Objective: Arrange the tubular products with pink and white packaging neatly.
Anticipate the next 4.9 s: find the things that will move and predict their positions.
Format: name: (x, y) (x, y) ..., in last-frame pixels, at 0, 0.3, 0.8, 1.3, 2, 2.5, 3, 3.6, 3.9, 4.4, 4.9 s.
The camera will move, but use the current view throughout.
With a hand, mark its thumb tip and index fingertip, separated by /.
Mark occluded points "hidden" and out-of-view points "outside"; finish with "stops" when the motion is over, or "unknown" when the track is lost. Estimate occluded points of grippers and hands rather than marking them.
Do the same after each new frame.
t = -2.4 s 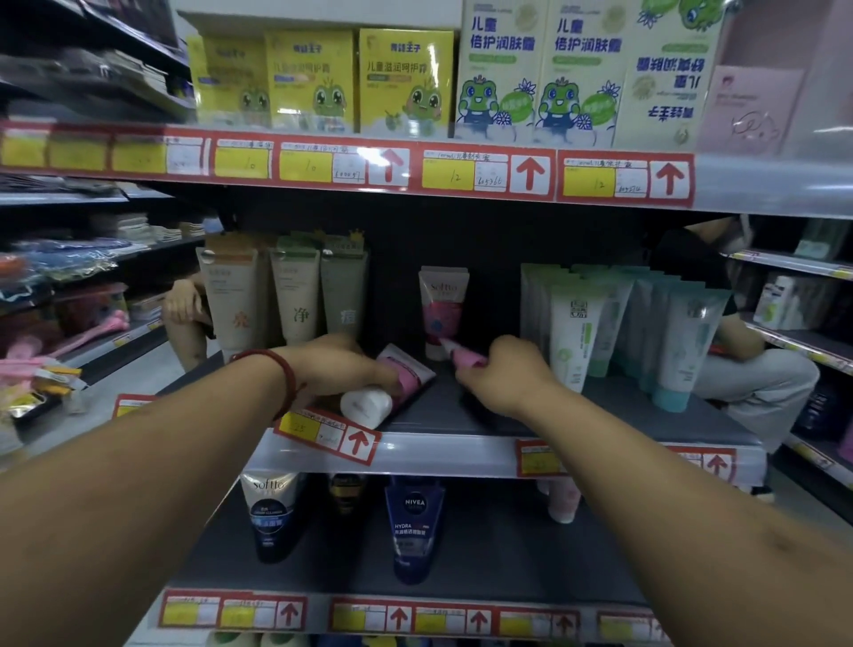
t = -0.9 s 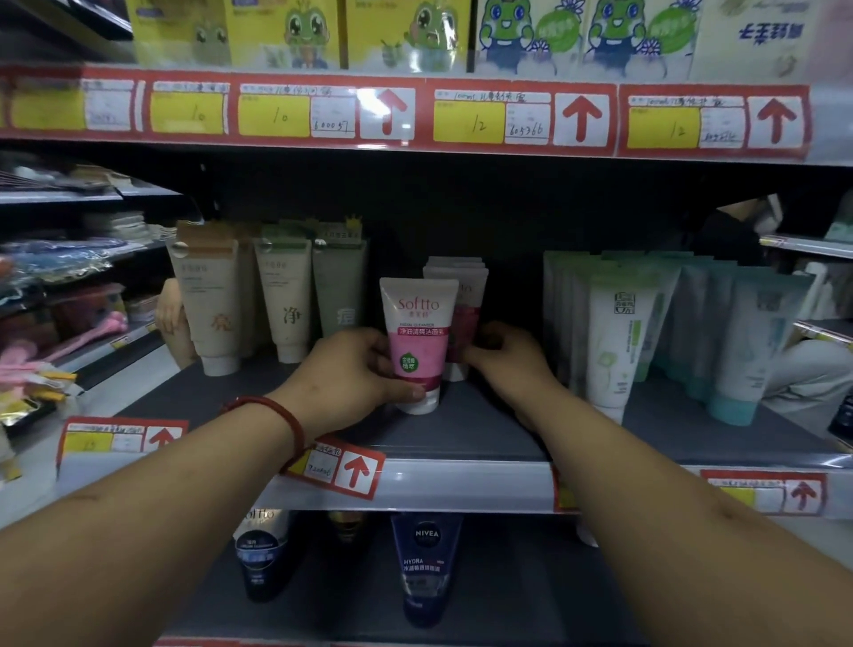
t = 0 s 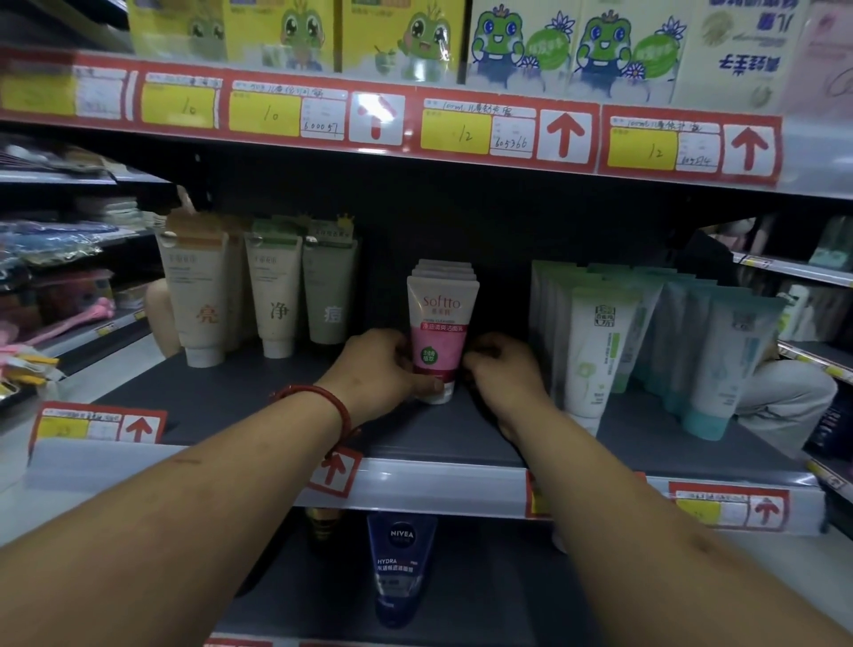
left hand: (444, 390)/(429, 368) (427, 402)/(402, 360) (428, 488)/(380, 352) (527, 571)/(457, 408) (525, 305)/(517, 336) (530, 301)/(553, 318) (525, 303)/(574, 319) (530, 305)/(584, 322) (527, 305)/(586, 321) (532, 305)/(576, 316) (533, 306)/(577, 320)
right hand: (460, 360)/(460, 345) (475, 377)/(476, 365) (511, 484)/(528, 376) (603, 562)/(623, 410) (669, 329)/(612, 357) (625, 316)/(565, 332) (614, 307)/(555, 327) (613, 305)/(558, 321) (606, 302)/(556, 320) (601, 301)/(549, 317) (600, 300)/(549, 318)

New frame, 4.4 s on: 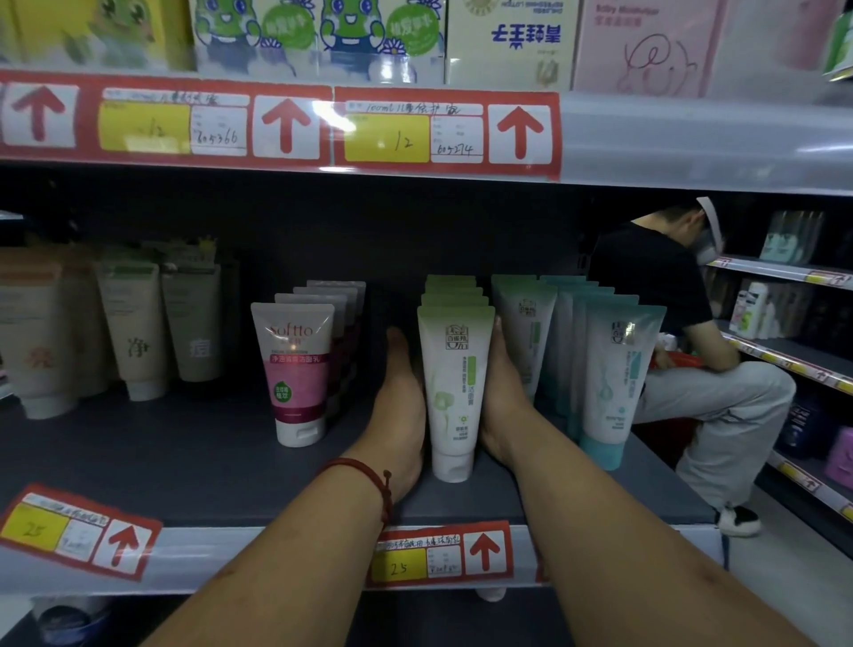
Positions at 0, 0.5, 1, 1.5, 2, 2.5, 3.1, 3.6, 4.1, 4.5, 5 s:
left hand: (398, 326)/(455, 335) (401, 327)/(456, 339) (400, 325)/(456, 336) (404, 327)/(457, 343) (401, 328)/(423, 347) (284, 468)/(282, 416) (252, 420)/(245, 376) (292, 460)/(303, 377) (218, 396)/(220, 366) (81, 298)/(153, 334) (144, 298)/(217, 329)
right hand: (490, 316)/(448, 336) (489, 315)/(446, 337) (495, 321)/(447, 343) (493, 322)/(444, 345) (470, 365)/(453, 378) (457, 458)/(484, 407) (305, 354)/(337, 366) (294, 354)/(269, 388) (309, 362)/(296, 396) (187, 314)/(221, 352) (239, 293)/(266, 328)

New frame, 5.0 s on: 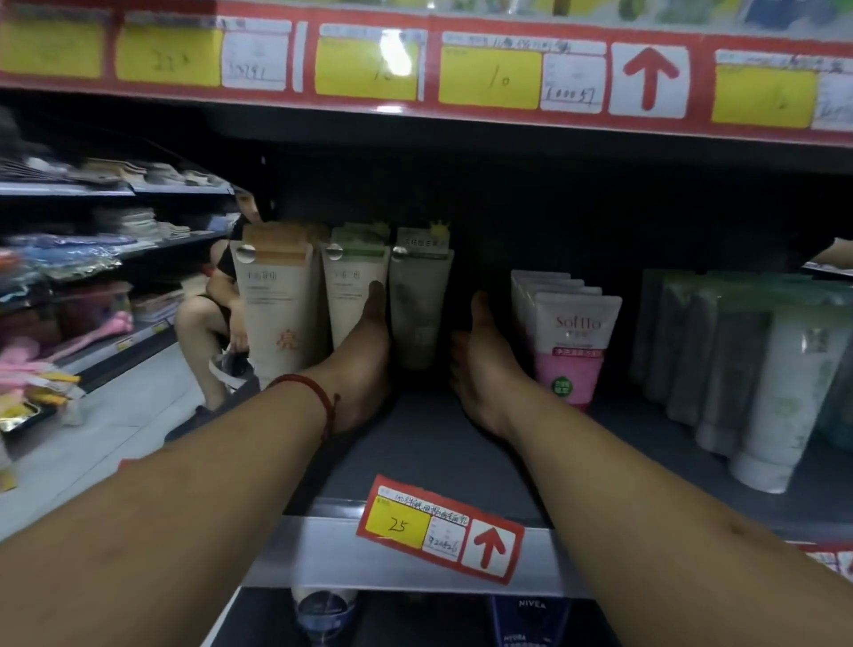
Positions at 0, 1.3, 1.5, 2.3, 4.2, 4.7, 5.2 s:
left hand: (387, 284)/(427, 318) (380, 292)/(421, 338) (387, 294)/(423, 340) (315, 272)/(359, 301) unknown
right hand: (474, 282)/(447, 318) (487, 303)/(443, 328) (485, 306)/(441, 326) (408, 295)/(394, 330) (408, 293)/(396, 328) (333, 294)/(323, 347) (297, 310)/(296, 340)

